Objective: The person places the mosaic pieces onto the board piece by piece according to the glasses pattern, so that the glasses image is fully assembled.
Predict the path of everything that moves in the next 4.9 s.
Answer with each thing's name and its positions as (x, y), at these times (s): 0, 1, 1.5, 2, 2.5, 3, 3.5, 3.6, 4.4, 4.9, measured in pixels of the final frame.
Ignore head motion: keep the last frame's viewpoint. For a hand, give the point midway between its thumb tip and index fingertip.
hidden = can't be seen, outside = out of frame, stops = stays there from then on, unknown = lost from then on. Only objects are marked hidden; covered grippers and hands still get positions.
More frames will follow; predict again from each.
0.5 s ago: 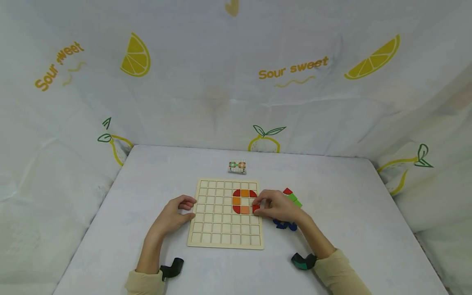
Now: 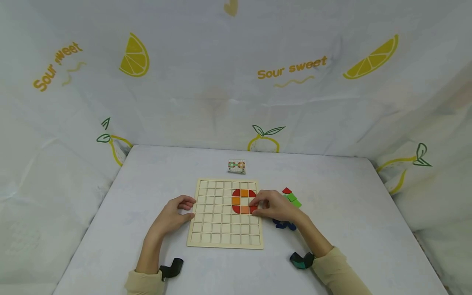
orange square tile: (280, 209) (280, 209) (280, 209) (279, 207) (280, 204) (280, 205) (270, 202) (267, 202) (254, 202) (253, 202)
right hand: (256, 212) (272, 201) (283, 208) (282, 207) (283, 204) (285, 207) (275, 204) (271, 203) (259, 203) (260, 204)

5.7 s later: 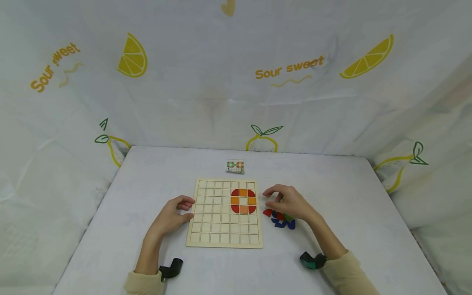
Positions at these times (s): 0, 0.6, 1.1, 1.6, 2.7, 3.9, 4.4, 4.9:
blue semicircle tile: (274, 214) (274, 214) (274, 212) (274, 211) (273, 209) (253, 220) stops
right hand: (270, 201) (278, 212) (278, 213) (280, 213) (279, 212) (259, 220) stops

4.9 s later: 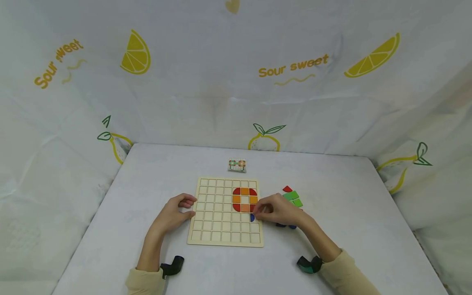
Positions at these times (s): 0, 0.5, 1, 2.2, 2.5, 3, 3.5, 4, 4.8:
blue semicircle tile: (276, 219) (276, 219) (276, 219) (275, 217) (271, 218) (259, 225) (254, 230) stops
right hand: (261, 218) (276, 219) (282, 220) (280, 222) (277, 222) (264, 229) (260, 232) (260, 229) (274, 224)

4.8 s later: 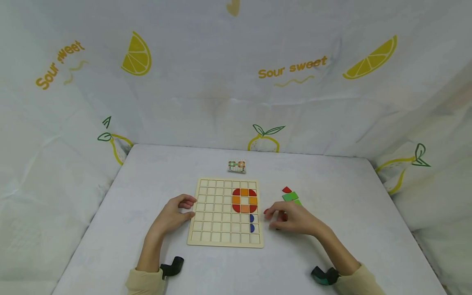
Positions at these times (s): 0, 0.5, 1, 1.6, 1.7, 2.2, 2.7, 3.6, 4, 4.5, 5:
blue semicircle tile: (280, 227) (280, 227) (280, 227) (280, 227) (279, 226) (272, 225) (259, 226) (245, 238) stops
right hand: (273, 224) (282, 228) (285, 231) (285, 230) (284, 229) (277, 227) (263, 229) (250, 242) (250, 242) (256, 235) (276, 213)

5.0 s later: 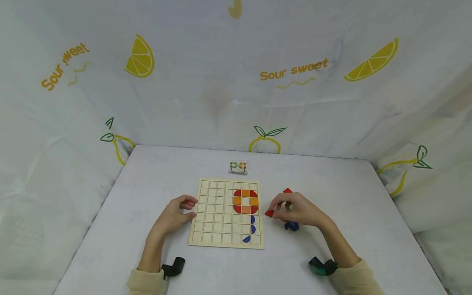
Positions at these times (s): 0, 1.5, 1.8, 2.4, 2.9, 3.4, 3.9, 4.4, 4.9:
green square tile: hidden (298, 194) (296, 193) (271, 191) (243, 194) (230, 201) stops
right hand: (277, 214) (305, 196) (304, 195) (277, 193) (250, 197) (235, 202) (234, 202) (245, 199) (270, 194)

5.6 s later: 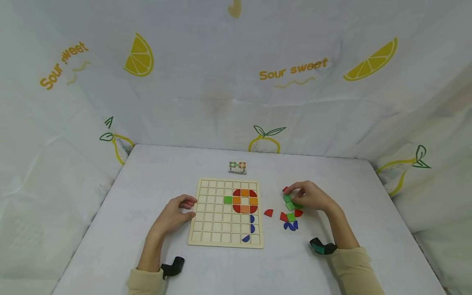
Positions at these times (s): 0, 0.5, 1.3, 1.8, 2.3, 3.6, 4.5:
green square tile: (287, 198) (287, 196) (277, 195) (256, 197) (233, 200) (220, 200) (219, 199)
right hand: (294, 199) (294, 198) (284, 197) (262, 199) (238, 202) (228, 202) (247, 198)

